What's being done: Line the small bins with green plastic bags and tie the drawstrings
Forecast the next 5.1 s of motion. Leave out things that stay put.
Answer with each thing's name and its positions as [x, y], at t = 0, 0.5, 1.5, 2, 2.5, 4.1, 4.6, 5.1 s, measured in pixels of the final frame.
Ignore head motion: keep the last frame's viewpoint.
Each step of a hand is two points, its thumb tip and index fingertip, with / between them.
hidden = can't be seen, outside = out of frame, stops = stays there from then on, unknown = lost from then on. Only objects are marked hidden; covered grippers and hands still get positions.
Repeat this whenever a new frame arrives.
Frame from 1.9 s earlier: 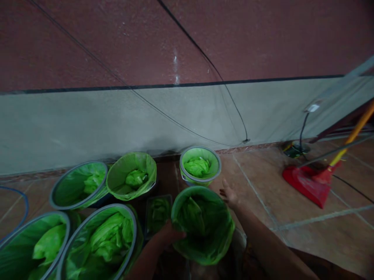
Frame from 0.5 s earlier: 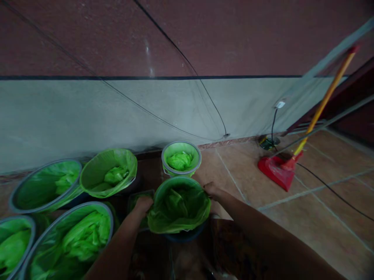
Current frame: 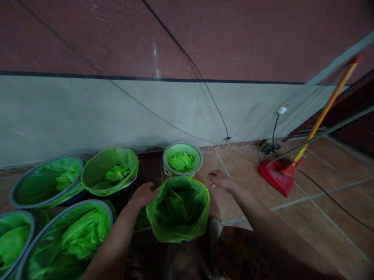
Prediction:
left hand: [157, 191]/[154, 187] [157, 191]/[159, 194] [147, 200]/[146, 208] [154, 189]/[149, 188] [163, 208]/[163, 209] [152, 196]/[154, 202] [152, 198]/[145, 201] [145, 199]/[146, 201]
right hand: [204, 177]/[205, 179] [194, 181]/[192, 185] unknown

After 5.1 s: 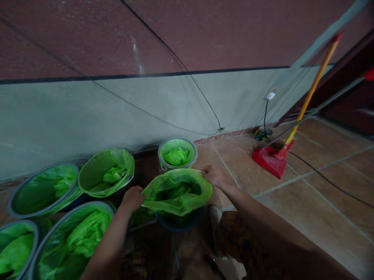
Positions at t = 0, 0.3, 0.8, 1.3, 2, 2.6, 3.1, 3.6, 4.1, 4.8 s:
green bag with white drawstrings: [177, 194] [176, 194] [177, 200] [177, 206] [182, 203] [186, 206] [180, 204] [179, 203] [180, 206] [179, 203]
left hand: [144, 195]/[145, 197] [147, 192]/[145, 188] [153, 172]/[150, 161] [170, 170]/[173, 162] [180, 178]/[181, 189] [194, 193]/[193, 200] [178, 178]/[176, 191] [178, 186]/[180, 185] [173, 184]/[181, 179] [176, 180]/[179, 179]

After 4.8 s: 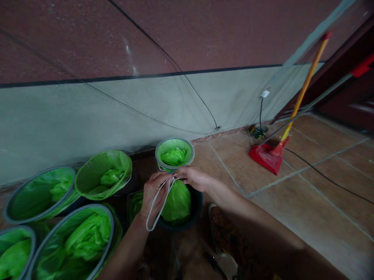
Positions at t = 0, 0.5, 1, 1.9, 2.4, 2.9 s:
left hand: [173, 180]/[175, 179] [165, 181]/[169, 185] unknown

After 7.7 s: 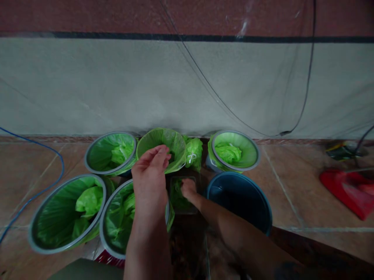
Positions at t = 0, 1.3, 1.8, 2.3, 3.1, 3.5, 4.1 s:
green plastic bin liner: [180, 193] [174, 180] [116, 172] [133, 169] [288, 181] [261, 193] [286, 215]
left hand: [169, 147]/[166, 148] [169, 169]/[174, 172] [129, 165]/[118, 152] [105, 156]/[103, 152] [198, 194]/[189, 174] [201, 192]/[194, 176] [272, 207]/[264, 187]
right hand: [183, 186]/[180, 187] [188, 195]/[187, 169] unknown

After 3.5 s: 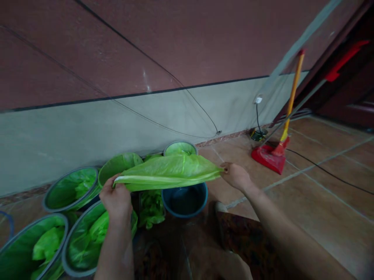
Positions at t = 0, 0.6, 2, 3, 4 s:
green plastic bin liner: [171, 172] [182, 178] [171, 163] [177, 163] [180, 189]
left hand: [124, 179]/[125, 173] [164, 174]/[164, 167] [119, 169]/[119, 162] [129, 183]/[133, 179] [123, 198]/[123, 196]
right hand: [223, 173]/[220, 168] [178, 188]/[179, 189] unknown

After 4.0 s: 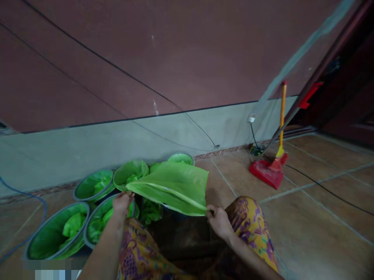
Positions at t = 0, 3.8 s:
green plastic bin liner: [172, 187] [174, 197]
left hand: [133, 190]/[132, 189] [166, 178]/[162, 178]
right hand: [209, 211]/[202, 213] [189, 190]/[187, 187]

